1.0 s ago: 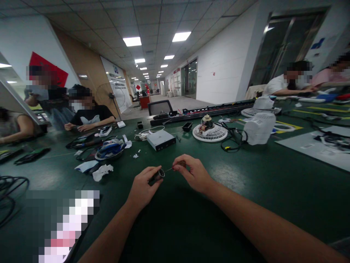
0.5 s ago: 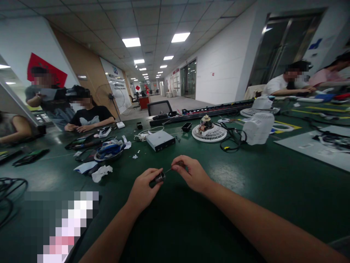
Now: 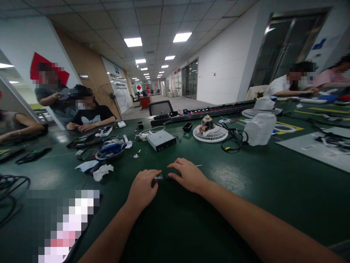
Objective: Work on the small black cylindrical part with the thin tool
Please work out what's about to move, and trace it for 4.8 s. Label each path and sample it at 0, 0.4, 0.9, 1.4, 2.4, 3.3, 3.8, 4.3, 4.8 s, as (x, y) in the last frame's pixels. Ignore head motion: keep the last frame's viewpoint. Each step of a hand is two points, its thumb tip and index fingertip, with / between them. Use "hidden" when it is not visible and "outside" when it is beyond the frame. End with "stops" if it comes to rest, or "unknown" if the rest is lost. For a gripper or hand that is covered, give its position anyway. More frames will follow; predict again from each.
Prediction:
small black cylindrical part: (157, 179) (157, 181) (160, 181) (160, 181) (163, 185) (161, 186) (156, 178) stops
thin red-handled screwdriver: (195, 167) (193, 166) (194, 167) (192, 165) (194, 166) (193, 167) (183, 166) (172, 166) (173, 168)
small round end cap: (167, 178) (171, 174) (168, 175) (166, 178) hidden hidden (161, 176) stops
left hand: (154, 182)/(162, 173) (158, 183)/(163, 173) (164, 184)/(167, 174) (165, 186)/(168, 175) (167, 189)/(173, 178) (166, 191)/(169, 182) (159, 182)/(160, 174) stops
right hand: (170, 174)/(168, 169) (172, 178)/(170, 174) (172, 176)/(169, 174) (169, 178)/(166, 175) (169, 184)/(172, 177) (170, 183)/(169, 179) (177, 161)/(172, 158) (177, 160)/(174, 160) (178, 160)/(175, 162)

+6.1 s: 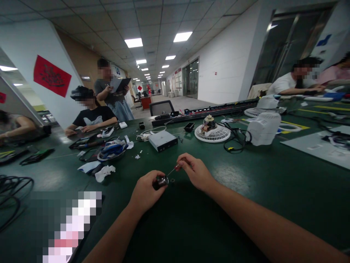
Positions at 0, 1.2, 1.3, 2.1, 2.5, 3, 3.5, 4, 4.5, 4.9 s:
small black cylindrical part: (160, 182) (163, 182) (164, 185) (163, 183) (163, 183) (163, 183) (164, 183) (164, 182) (165, 182) (168, 185)
thin red-handled screwdriver: (175, 169) (203, 164) (199, 167) (194, 166) hidden hidden hidden hidden hidden hidden
small round end cap: (172, 180) (179, 173) (173, 177) (169, 181) (170, 179) (170, 182) (170, 180) (169, 179) (169, 180) (173, 183)
left hand: (164, 185)/(165, 178) (164, 187)/(167, 179) (166, 188)/(169, 181) (168, 188)/(169, 180) (168, 188)/(169, 179) (168, 187)/(168, 179) (169, 188)/(169, 179) (168, 186)/(168, 178) (170, 187)/(170, 178) (171, 190)/(173, 180)
right hand: (179, 162)/(177, 165) (182, 176)/(178, 175) (178, 180)/(173, 178) (173, 181)/(169, 180) (174, 177)/(172, 176) (172, 189)/(171, 178) (173, 177)/(166, 175) (173, 177)/(170, 175) (172, 178)/(169, 180) (173, 184)/(177, 178)

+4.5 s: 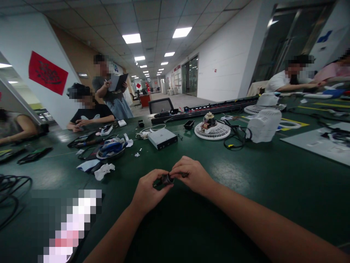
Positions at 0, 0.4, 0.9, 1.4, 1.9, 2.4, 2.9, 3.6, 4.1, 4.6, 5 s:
small black cylindrical part: (165, 180) (168, 182) (167, 181) (159, 175) (160, 175) (159, 176) (159, 176) (162, 181) (162, 182) (164, 183) (165, 185)
thin red-handled screwdriver: hidden hidden hidden (190, 156) (178, 164) (176, 166) (212, 160) hidden hidden (194, 164) (196, 167)
small round end cap: (170, 178) (173, 180) (172, 180) (164, 173) (165, 173) (177, 169) (173, 172) (168, 175) (169, 177) (171, 180) (171, 181)
left hand: (170, 185)/(170, 176) (171, 188)/(173, 178) (170, 185)/(173, 178) (162, 178)/(162, 170) (163, 179)/(163, 171) (163, 179)/(163, 171) (163, 179)/(162, 171) (164, 183)/(167, 177) (166, 185)/(168, 177) (168, 187)/(171, 179) (169, 189)/(174, 182)
right hand: (172, 176)/(169, 177) (173, 181)/(177, 176) (173, 179)/(175, 174) (182, 157)/(177, 151) (182, 157)/(180, 160) (180, 161)/(178, 164) (183, 162)/(182, 156) (173, 177)/(166, 173) (171, 177)/(173, 176) (173, 180)/(171, 180) (174, 182)/(174, 179)

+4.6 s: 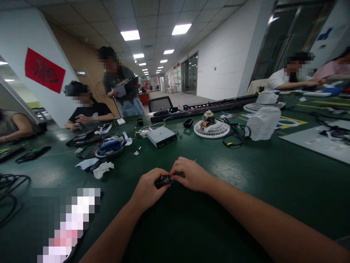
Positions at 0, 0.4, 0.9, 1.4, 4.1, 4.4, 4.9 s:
thin red-handled screwdriver: (194, 162) (195, 164) (198, 167) hidden hidden (171, 167) (165, 167)
right hand: (172, 178)/(170, 178) (173, 179)/(174, 176) (175, 183)/(173, 180) (189, 153)/(182, 154) unknown

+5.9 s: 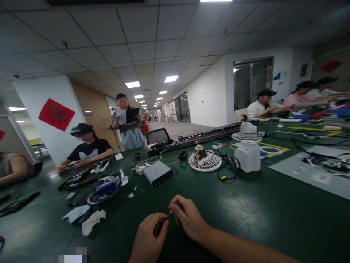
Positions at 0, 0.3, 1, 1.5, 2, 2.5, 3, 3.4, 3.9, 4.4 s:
small black cylindrical part: (159, 228) (151, 220) (156, 221) (155, 220) (156, 222) (157, 224) (159, 224) (159, 224) (160, 225) (163, 229)
thin red-handled screwdriver: (171, 213) (178, 203) (175, 207) (175, 207) (175, 208) (175, 210) (180, 195) (193, 209) (197, 205) (194, 203)
small round end cap: hidden (152, 216) (160, 216) (160, 216) (161, 218) (163, 221) (173, 234) hidden hidden hidden
left hand: (167, 221)/(168, 223) (155, 221)/(154, 210) (159, 223)/(161, 210) (159, 223)/(161, 210) (159, 225)/(162, 212) (160, 227)/(164, 214) (156, 227)/(165, 214) (156, 227)/(163, 213) (160, 229)/(166, 215) (160, 232)/(170, 223)
right hand: (170, 203)/(170, 209) (181, 189)/(180, 198) (178, 199)/(177, 204) (177, 200)/(176, 204) (177, 201)/(176, 205) (176, 201)/(176, 206) (183, 198)/(180, 201) (171, 247)/(169, 234) (177, 220)/(176, 218) (177, 229)/(173, 219)

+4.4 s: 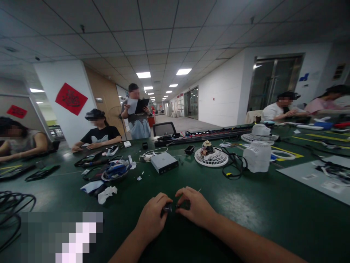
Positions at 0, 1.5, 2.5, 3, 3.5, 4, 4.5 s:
small black cylindrical part: (167, 209) (171, 211) (169, 204) (170, 212) (173, 212) (169, 205) (164, 199)
thin red-handled screwdriver: (197, 192) (199, 191) (198, 189) (198, 192) (203, 195) (204, 196) (192, 190)
small round end cap: hidden (175, 210) (173, 202) (173, 202) (173, 202) (173, 202) (166, 198)
left hand: (164, 211)/(173, 205) (170, 216)/(177, 204) (171, 211)/(173, 197) (172, 217)/(177, 202) (170, 214)/(181, 209) (171, 209)/(175, 196) (165, 204)/(166, 190)
right hand: (179, 212)/(177, 202) (180, 210)/(179, 203) (179, 207)/(172, 205) (177, 210)/(177, 210) (177, 209)/(179, 206) (175, 203)/(179, 203) (186, 190)/(181, 189)

